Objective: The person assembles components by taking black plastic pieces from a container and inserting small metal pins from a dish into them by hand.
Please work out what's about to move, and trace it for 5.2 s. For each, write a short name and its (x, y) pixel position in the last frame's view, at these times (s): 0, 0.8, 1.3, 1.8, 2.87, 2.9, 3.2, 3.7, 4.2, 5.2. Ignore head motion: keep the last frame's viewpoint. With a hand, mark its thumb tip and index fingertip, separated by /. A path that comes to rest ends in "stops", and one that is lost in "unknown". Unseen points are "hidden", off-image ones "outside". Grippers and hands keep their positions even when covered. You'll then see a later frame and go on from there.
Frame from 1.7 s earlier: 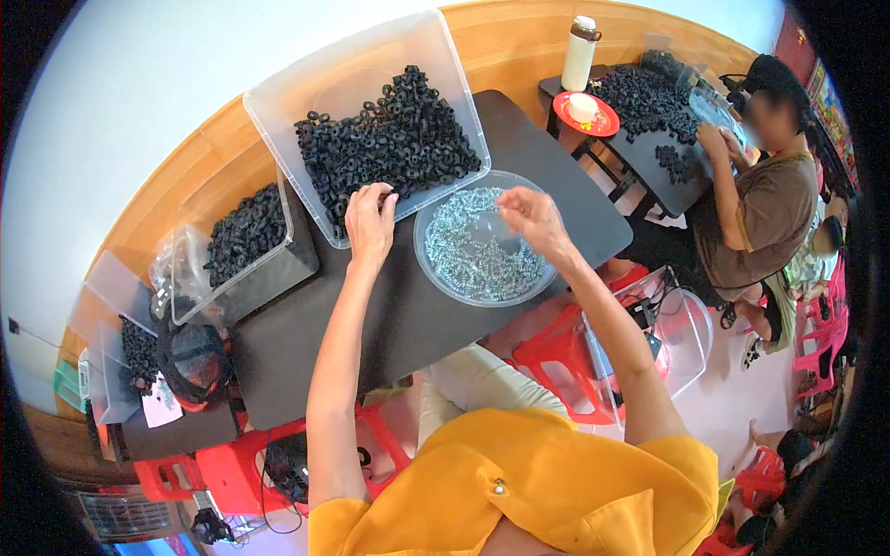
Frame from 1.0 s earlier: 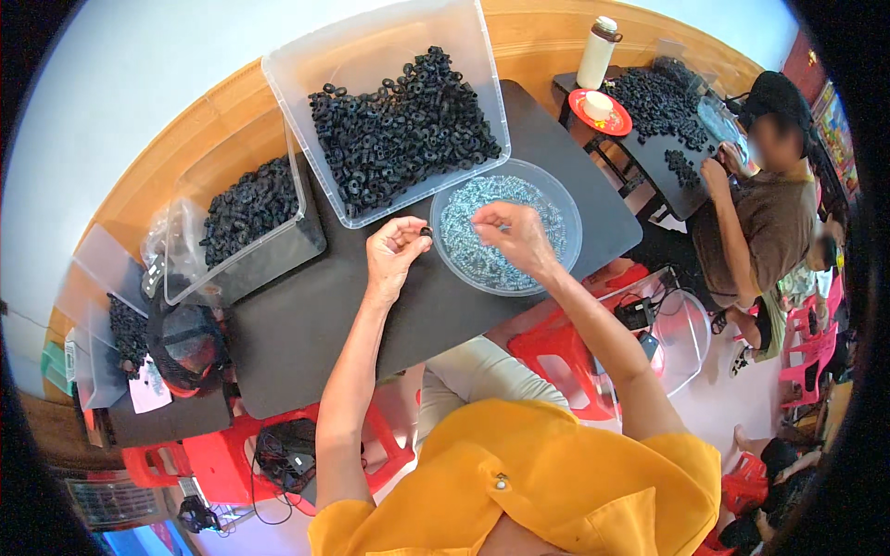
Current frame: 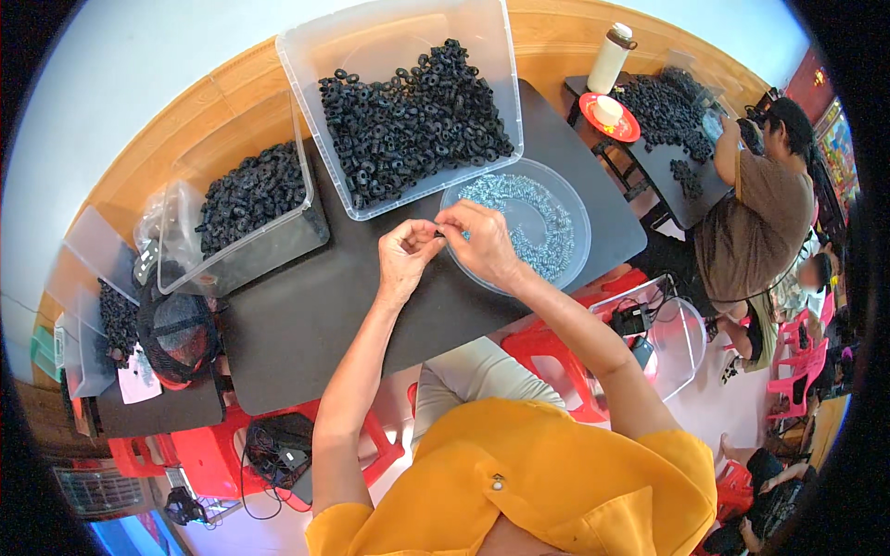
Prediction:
black plastic ring piece: (438, 234) (428, 228) (431, 227) (433, 226) (436, 233) (436, 233) (433, 233) (418, 226) (414, 223) hidden
black plastic ring piece: hidden hidden hidden (420, 141) (442, 230) (442, 230) (439, 232) (422, 225) (418, 223) hidden
left hand: (443, 240)/(436, 228) (435, 235)/(428, 225) (433, 233)/(428, 225) (434, 230)/(429, 223) (436, 236)/(434, 227) (436, 236)/(434, 227) (435, 238)/(435, 229) (421, 230)/(419, 221) (416, 227)/(414, 219) (411, 224)/(411, 222)

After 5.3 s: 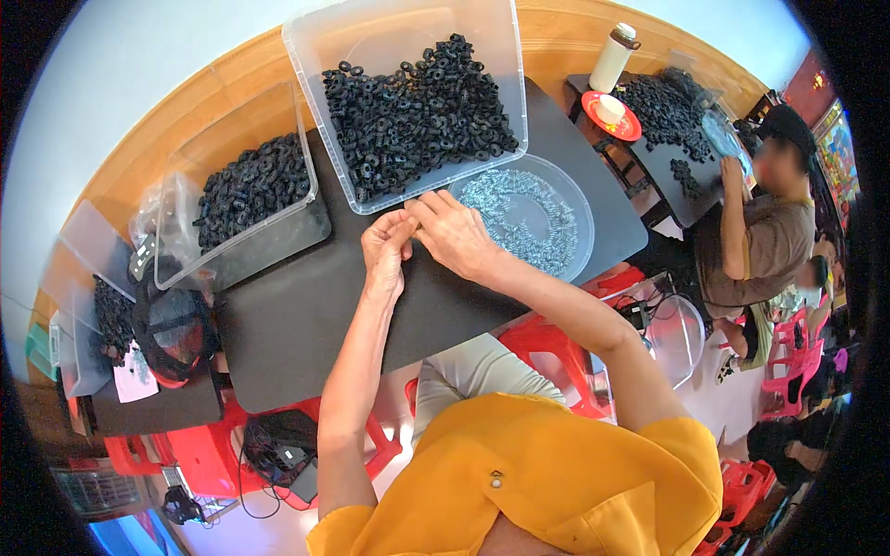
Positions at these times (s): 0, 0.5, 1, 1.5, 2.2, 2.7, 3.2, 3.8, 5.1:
black plastic ring piece: hidden (371, 196) (140, 219) hidden hidden hidden hidden hidden hidden
black plastic ring piece: hidden (373, 194) (141, 216) hidden hidden hidden hidden hidden hidden
small metal pin: hidden hidden hidden (544, 217) (546, 239) (538, 235) (468, 217) (443, 225) hidden
black plastic ring piece: hidden hidden hidden hidden hidden (424, 158) (433, 223) (440, 229) (440, 223)
left hand: (413, 217)/(413, 214) (367, 201)/(368, 196) (142, 229)/(132, 222) (277, 188)/(268, 170) (428, 167)/(426, 154) (427, 165)/(428, 155) (429, 230)/(432, 218) stops
right hand: (423, 230)/(419, 211) (536, 223)/(534, 214) (538, 229)/(537, 224) (552, 222)/(549, 216) (553, 244)/(550, 237) (545, 242)/(541, 236) (476, 224)/(473, 217) (453, 223)/(450, 218) (418, 141)/(415, 135)

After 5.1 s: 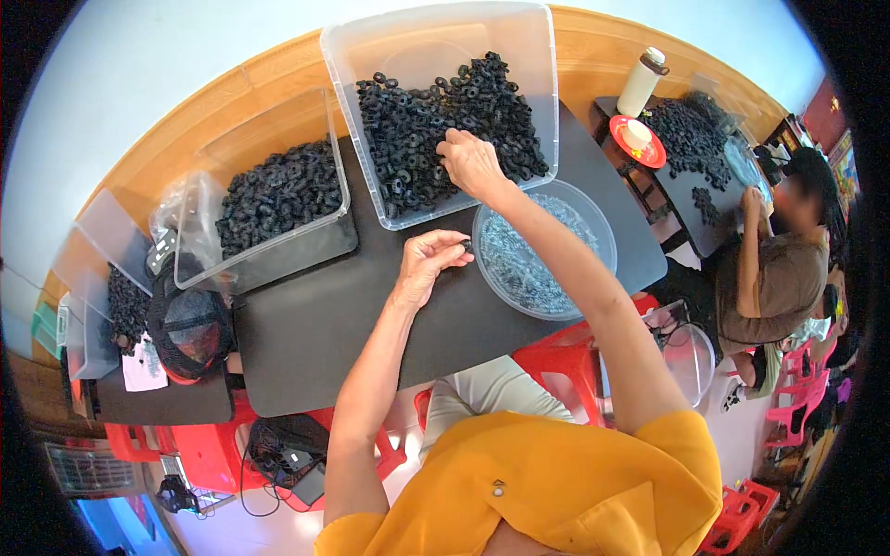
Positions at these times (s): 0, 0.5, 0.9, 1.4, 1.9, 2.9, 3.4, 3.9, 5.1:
black plastic ring piece: hidden (460, 152) (486, 199) (479, 234) (471, 241) (462, 243) (454, 236) hidden (461, 242)
right hand: (447, 158)/(444, 152) (466, 149)/(466, 147) (492, 198)/(479, 196) (486, 232)/(479, 228) (482, 240)/(477, 236) (461, 249)/(470, 234) (460, 249)/(459, 236) (456, 248)/(456, 239) (460, 256)/(470, 235)

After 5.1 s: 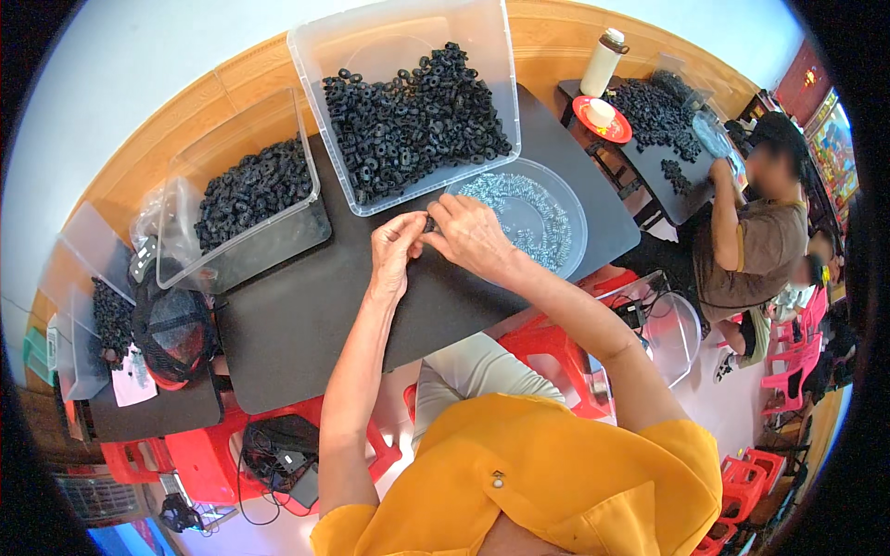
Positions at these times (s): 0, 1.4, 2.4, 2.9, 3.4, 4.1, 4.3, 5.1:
black plastic ring piece: (428, 222) (228, 163) hidden hidden hidden hidden hidden hidden
black plastic ring piece: (431, 222) (228, 160) hidden hidden hidden hidden hidden hidden
small metal pin: hidden hidden hidden (518, 202) (473, 215) (438, 219) (442, 222) hidden
black plastic ring piece: hidden hidden hidden (405, 160) (439, 213) (429, 223) (436, 227) (428, 222)
left hand: (423, 220)/(427, 217) (228, 173)/(228, 169) (393, 165)/(395, 148) (409, 167)/(408, 155) (434, 217)/(434, 206) (433, 232)/(427, 217) (439, 236)/(433, 221) (430, 229)/(425, 220)
right hand: (431, 236)/(439, 215) (550, 224)/(555, 210) (509, 230)/(503, 225) (526, 204)/(525, 204) (484, 218)/(479, 213) (452, 219)/(449, 214) (453, 220)/(448, 215) (444, 207)/(442, 202)

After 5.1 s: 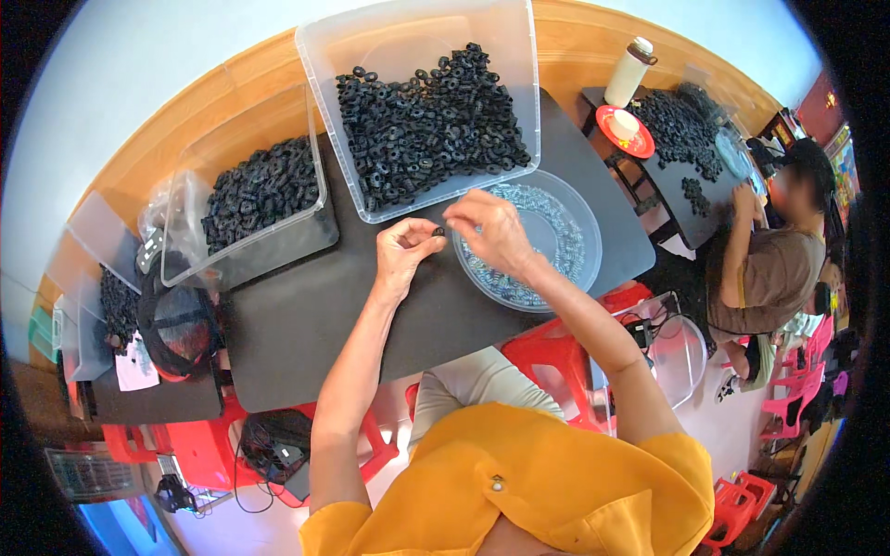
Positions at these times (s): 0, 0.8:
right hand: (456, 219)/(454, 214) (460, 154)/(451, 150)

